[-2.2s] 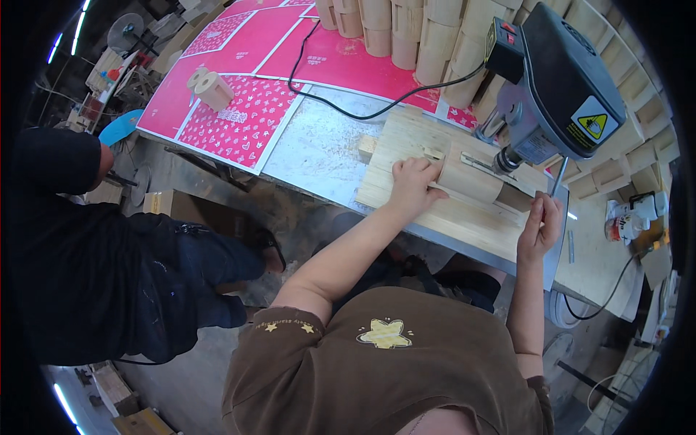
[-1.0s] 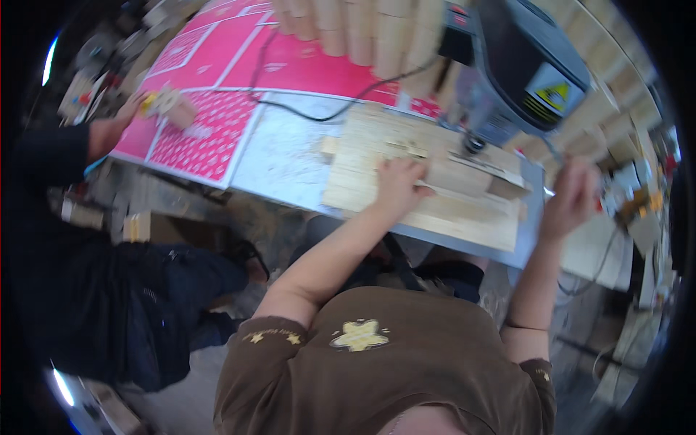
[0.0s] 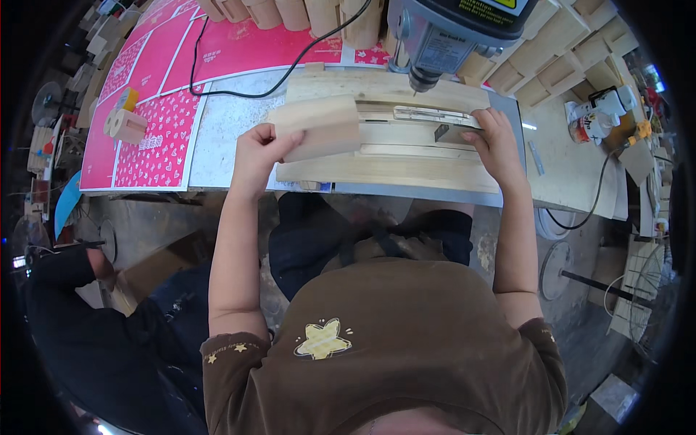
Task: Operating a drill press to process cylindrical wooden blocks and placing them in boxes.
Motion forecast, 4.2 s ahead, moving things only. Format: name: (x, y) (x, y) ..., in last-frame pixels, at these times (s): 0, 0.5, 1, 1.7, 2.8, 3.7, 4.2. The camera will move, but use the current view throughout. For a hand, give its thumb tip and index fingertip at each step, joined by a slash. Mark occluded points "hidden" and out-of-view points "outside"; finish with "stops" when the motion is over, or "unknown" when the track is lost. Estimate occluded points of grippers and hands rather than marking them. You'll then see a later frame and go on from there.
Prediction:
cylindrical wooden block: (315, 128) (404, 139) (388, 117) (387, 116) (415, 118) (411, 119) (324, 144)
wooden drilling jig with metal plate: (437, 134) (447, 147) (433, 122) (435, 122) (458, 126) (455, 127) (429, 153)
drill press feed lever with red knob: hidden hidden hidden (529, 58) (502, 81) hidden hidden
left hand: (305, 136)/(298, 135) (378, 120)/(368, 136) (372, 148)/(355, 110) (366, 145)/(356, 114) (392, 145)/(383, 110) (388, 146)/(379, 125) (298, 131)/(298, 148)
right hand: (468, 135)/(473, 117) (459, 146)/(465, 127) (448, 122)/(450, 97) (544, 43)/(533, 37) (506, 104)/(500, 100) (467, 112)/(473, 96) (461, 149)/(466, 131)

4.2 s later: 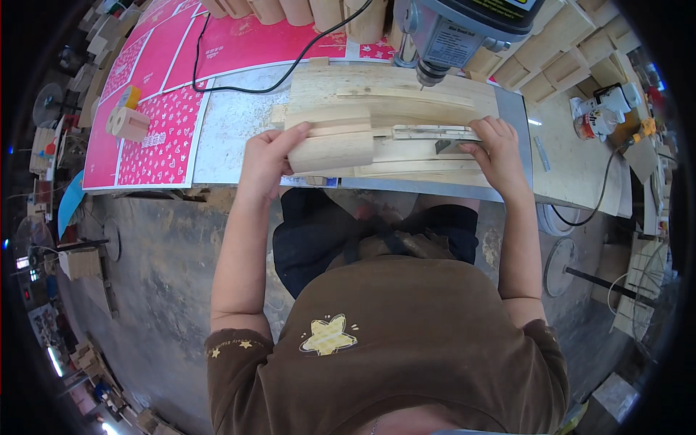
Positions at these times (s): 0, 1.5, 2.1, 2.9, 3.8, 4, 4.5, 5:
cylindrical wooden block: (329, 139) (394, 110) (395, 110) (420, 113) (398, 121) (279, 134) (140, 169) (126, 138)
wooden drilling jig with metal plate: (435, 148) (443, 117) (442, 117) (462, 121) (450, 140) (444, 181) (457, 186) (460, 198)
left hand: (303, 126)/(303, 143) (370, 141)/(363, 108) (369, 141)/(361, 109) (395, 141)/(387, 108) (364, 136)/(358, 111) (261, 153)/(252, 134) (141, 170)/(128, 171) (124, 140)/(117, 139)
right hand: (467, 144)/(472, 126) outside (493, 109)/(494, 110) (478, 113)/(478, 107) (485, 143)/(486, 126) (491, 174)/(488, 162) (491, 164)/(489, 159) (499, 179)/(502, 170)

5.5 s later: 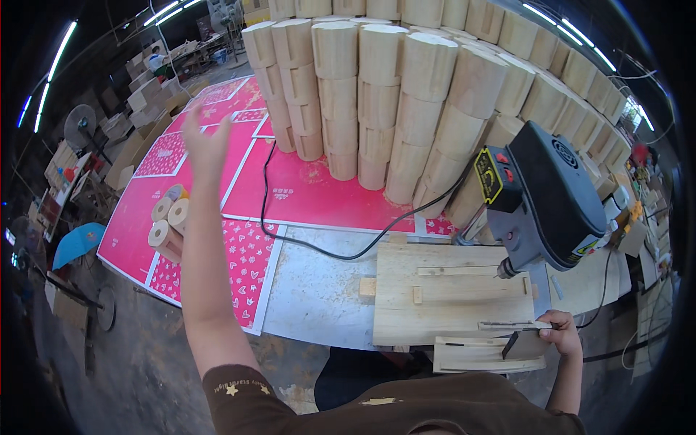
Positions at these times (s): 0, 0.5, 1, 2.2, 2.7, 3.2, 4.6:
cylindrical wooden block: (335, 50) (328, 47) (375, 170) (473, 285) (460, 280) (457, 282) (474, 282)
wooden drilling jig with metal plate: (502, 346) (509, 344) (493, 322) (505, 288) (494, 282) (491, 282) (501, 282)
drill press feed lever with red knob: hidden (584, 192) (584, 192) (584, 192) (572, 224) (558, 253) (530, 256)
left hand: (227, 119)/(201, 108) (347, 66)/(308, 48) (365, 209)/(335, 145) (454, 318)/(444, 290) (438, 306)/(431, 279) (436, 305)/(430, 280) (451, 304)/(448, 280)
right hand: (538, 337)/(537, 325) (543, 339)/(541, 330) (525, 330)/(526, 314) (512, 284)/(518, 267) (563, 234)/(567, 217) (570, 268)/(567, 264) (530, 285)/(532, 281)

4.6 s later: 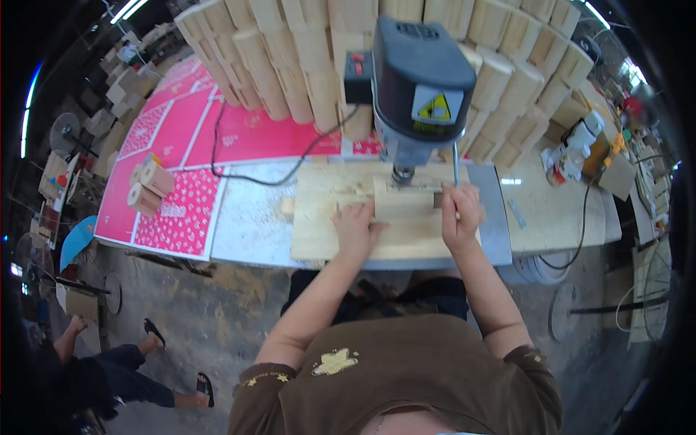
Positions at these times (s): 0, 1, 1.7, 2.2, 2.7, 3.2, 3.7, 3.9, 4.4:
cylindrical wooden block: (403, 200) (354, 214) (377, 226) (397, 196) (383, 196) (385, 196) (392, 196) (404, 197) (403, 199)
wooden drilling jig with metal plate: (437, 201) (418, 213) (417, 225) (435, 200) (424, 201) (427, 201) (432, 200) (443, 201) (440, 201)
drill press feed lever with red knob: (456, 166) (475, 78) hidden hidden hidden (477, 160) (496, 112) (486, 127) (460, 163)
left hand: (383, 224)/(374, 198) (336, 237)/(326, 227) (355, 210)/(349, 225) (386, 234)/(367, 198) (368, 228)/(357, 198) (368, 226)/(356, 195) (376, 227)/(368, 196) (387, 225)/(378, 195) (386, 224)/(377, 196)
right hand: (448, 195)/(448, 190) (447, 211)/(451, 198) (440, 222)/(442, 204) (446, 199)/(448, 179) (490, 75)/(490, 68) (463, 191)/(460, 184) (495, 91)/(488, 93) (479, 54)/(472, 61) (446, 195)/(445, 190)

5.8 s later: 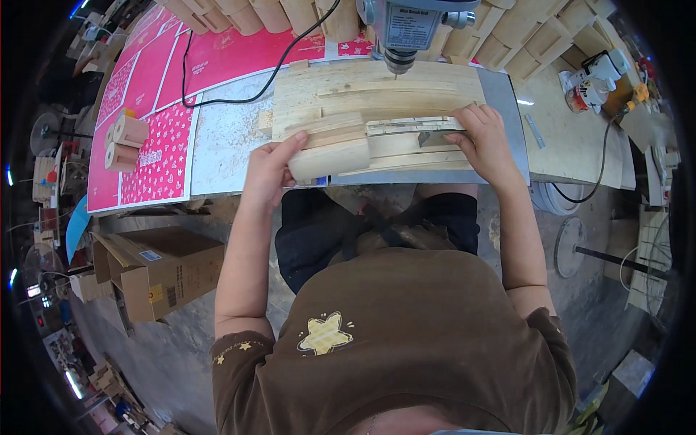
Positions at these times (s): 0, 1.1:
cylindrical wooden block: (328, 147) (377, 102)
wooden drilling jig with metal plate: (419, 141) (427, 105)
left hand: (303, 135)/(304, 150) (364, 134)/(341, 100)
right hand: (451, 136)/(455, 120) outside

